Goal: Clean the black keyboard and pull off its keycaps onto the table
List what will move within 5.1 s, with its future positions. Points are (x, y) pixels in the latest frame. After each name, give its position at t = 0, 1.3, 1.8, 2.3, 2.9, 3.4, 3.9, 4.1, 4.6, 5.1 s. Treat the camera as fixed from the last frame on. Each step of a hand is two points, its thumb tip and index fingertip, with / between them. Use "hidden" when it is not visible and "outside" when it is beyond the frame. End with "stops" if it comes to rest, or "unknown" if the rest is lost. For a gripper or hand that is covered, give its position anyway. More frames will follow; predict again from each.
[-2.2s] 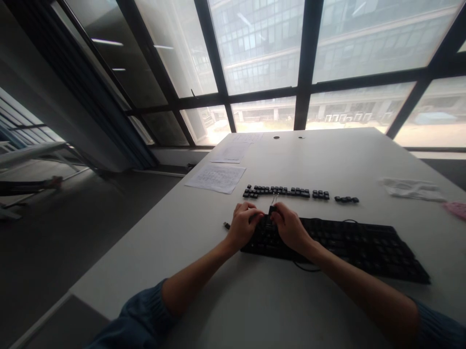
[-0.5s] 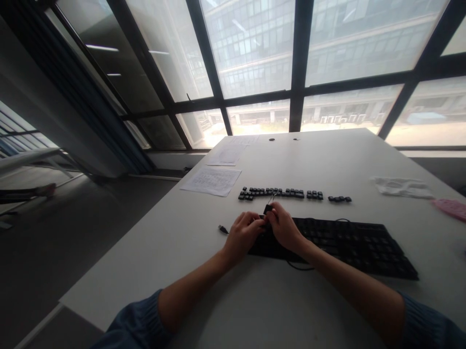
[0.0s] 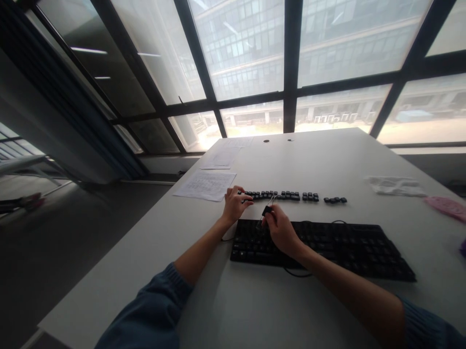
black wire keycap puller: (267, 210) (265, 217) (267, 216) (259, 224) (265, 221) (269, 212) (275, 208) stops
black keycap: hidden hidden hidden hidden hidden (263, 220) (247, 219) (247, 236) (244, 216) (243, 214)
left hand: (252, 202)/(252, 198) (257, 227)/(260, 228) (264, 240)/(266, 231) (264, 240)/(265, 234) (265, 232)/(264, 231) (265, 232)/(267, 225) (254, 222)/(256, 219) (252, 242)/(255, 235) (243, 214)/(247, 210) (244, 216)/(244, 212)
right hand: (267, 213)/(267, 216) (267, 222)/(268, 227) (269, 221)/(268, 226) (265, 228)/(263, 232) (268, 223)/(267, 228) (271, 216)/(270, 219) (275, 211)/(273, 213) stops

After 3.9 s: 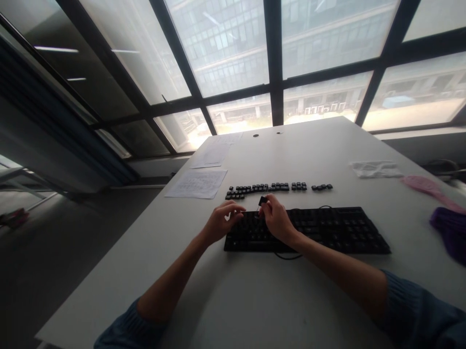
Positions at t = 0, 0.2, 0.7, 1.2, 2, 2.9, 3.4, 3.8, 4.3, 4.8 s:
black wire keycap puller: (263, 201) (262, 201) (262, 202) (261, 202) (262, 201) (260, 203) (260, 203) (262, 202) (255, 214) (259, 214)
black keycap: (237, 214) (238, 230) (234, 212) (233, 210) (240, 194) (245, 197) stops
left hand: (243, 216)/(245, 214) (243, 235)/(245, 228) (232, 210)/(237, 205) (233, 211)/(234, 208) (245, 194)/(243, 191) (246, 198)/(244, 193) (245, 198)/(246, 196) (242, 193)/(244, 192) (250, 218)/(253, 218) (262, 227)/(261, 225)
right hand: (263, 204)/(261, 206) (262, 205)/(261, 207) (261, 205)/(261, 208) (261, 206)/(260, 208) (261, 206)/(260, 207) (260, 206)/(259, 209) (260, 206)/(259, 209) (263, 205)/(262, 207) (260, 216)/(260, 220) (263, 217)/(260, 222)

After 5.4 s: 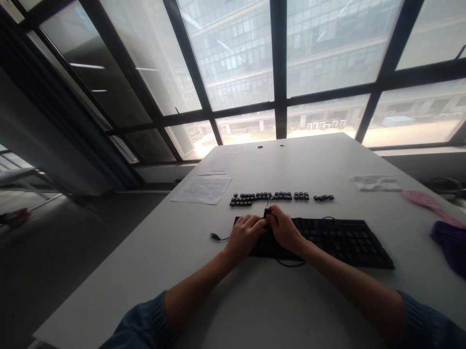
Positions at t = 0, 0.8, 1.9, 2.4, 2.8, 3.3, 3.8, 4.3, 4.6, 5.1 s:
black wire keycap puller: (267, 211) (273, 206) (264, 219) (271, 216) (272, 211) (274, 211) (278, 207) (283, 202) (277, 211) (272, 218)
black keycap: (265, 221) (253, 200) stops
black keycap: hidden hidden hidden hidden hidden (272, 219) (260, 199) stops
left hand: (265, 230)/(267, 225) (255, 201)/(255, 199) (264, 225)/(268, 223) (272, 230)/(270, 228) (271, 227)/(268, 221) (271, 229)/(274, 226) (260, 200)/(260, 198) (261, 201)/(260, 196) (269, 218)/(272, 220) (278, 233)/(276, 231)
right hand: (269, 216)/(268, 218) (273, 209)/(273, 212) (270, 222)/(269, 225) (273, 220)/(272, 224) (273, 216)/(272, 217) (275, 214)/(275, 217) (278, 209)/(276, 211) (282, 205)/(281, 208) (279, 213)/(281, 219) (277, 220)/(278, 227)

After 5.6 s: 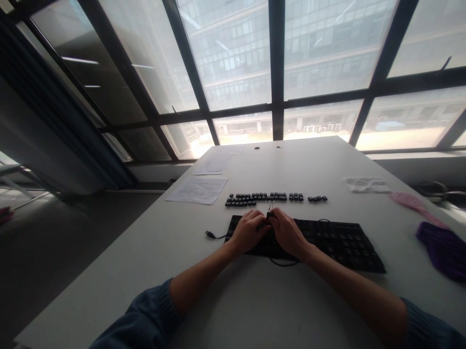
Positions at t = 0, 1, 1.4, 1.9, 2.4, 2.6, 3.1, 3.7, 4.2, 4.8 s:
black wire keycap puller: (269, 214) (279, 208) (281, 205) (277, 212) (276, 218) (280, 215) (280, 211) (284, 208) (289, 204) (282, 216)
black keycap: hidden hidden hidden hidden hidden hidden (278, 221) (265, 199) stops
left hand: (271, 227)/(269, 224) (260, 199)/(259, 197) (259, 202)/(259, 198) (268, 221)/(272, 221) unknown
right hand: (272, 218)/(272, 222) (278, 209)/(277, 213) (281, 207)/(281, 211) (280, 216)/(280, 220) (280, 221)/(280, 227) (282, 218)/(281, 221) (281, 215)/(281, 217) (283, 210)/(283, 212) (288, 205)/(288, 209) (285, 218)/(287, 224)

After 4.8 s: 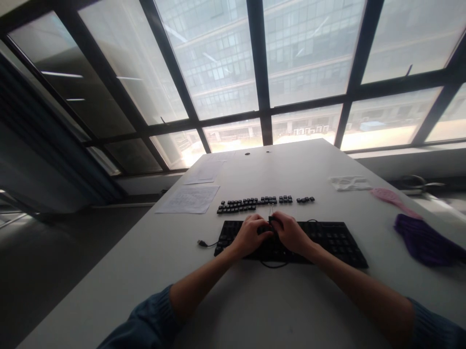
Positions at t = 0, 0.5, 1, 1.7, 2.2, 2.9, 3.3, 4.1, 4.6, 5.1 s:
black wire keycap puller: (272, 219) (275, 219) (277, 214) (280, 210) (281, 208) (277, 221) (280, 217) (282, 213) (283, 213) (287, 208)
black keycap: hidden hidden (271, 223) (259, 204) stops
black keycap: hidden hidden hidden hidden hidden hidden hidden (278, 222) (263, 206) (263, 206)
left hand: (273, 234)/(272, 230) (273, 233)/(273, 232) (273, 231)/(273, 222) (260, 205)/(260, 203) (259, 206)/(259, 203) (281, 236)/(279, 234) (278, 231)/(279, 228) (279, 230)/(281, 227) (265, 206)/(264, 203) (264, 206)/(263, 201)
right hand: (275, 221)/(277, 227) (276, 223)/(275, 228) (277, 216)/(276, 218) (280, 212)/(279, 215) (280, 211)/(280, 214) (280, 224)/(282, 230) (282, 220)/(283, 224) (283, 216)/(283, 220) (283, 215)/(283, 218) (287, 212)/(287, 215)

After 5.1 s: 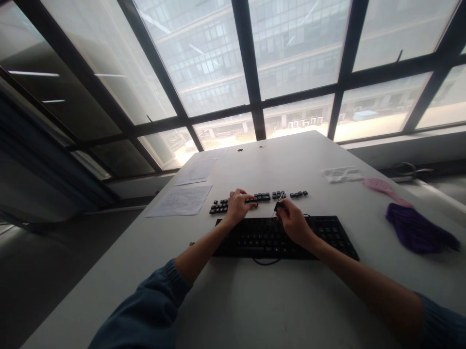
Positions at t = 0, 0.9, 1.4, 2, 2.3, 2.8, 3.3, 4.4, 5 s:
black wire keycap puller: (278, 206) (272, 220) (272, 222) (271, 222) (272, 223) (278, 215) (278, 211) (279, 209) (281, 207)
black keycap: hidden hidden hidden hidden hidden hidden (274, 221) (263, 208) (259, 203)
left hand: (256, 204)/(255, 199) (275, 230)/(275, 227) (275, 230)/(274, 225) (276, 229)/(274, 228) (276, 230)/(275, 228) (276, 229)/(276, 227) (274, 227)/(275, 225) (266, 213)/(266, 208) (260, 206)/(259, 200)
right hand: (278, 209)/(278, 212) (276, 224)/(275, 229) (277, 224)/(274, 231) (275, 224)/(274, 230) (276, 226)/(271, 230) (279, 219)/(277, 221) (277, 215)/(276, 216) (279, 212)/(279, 213) (281, 210)/(280, 212)

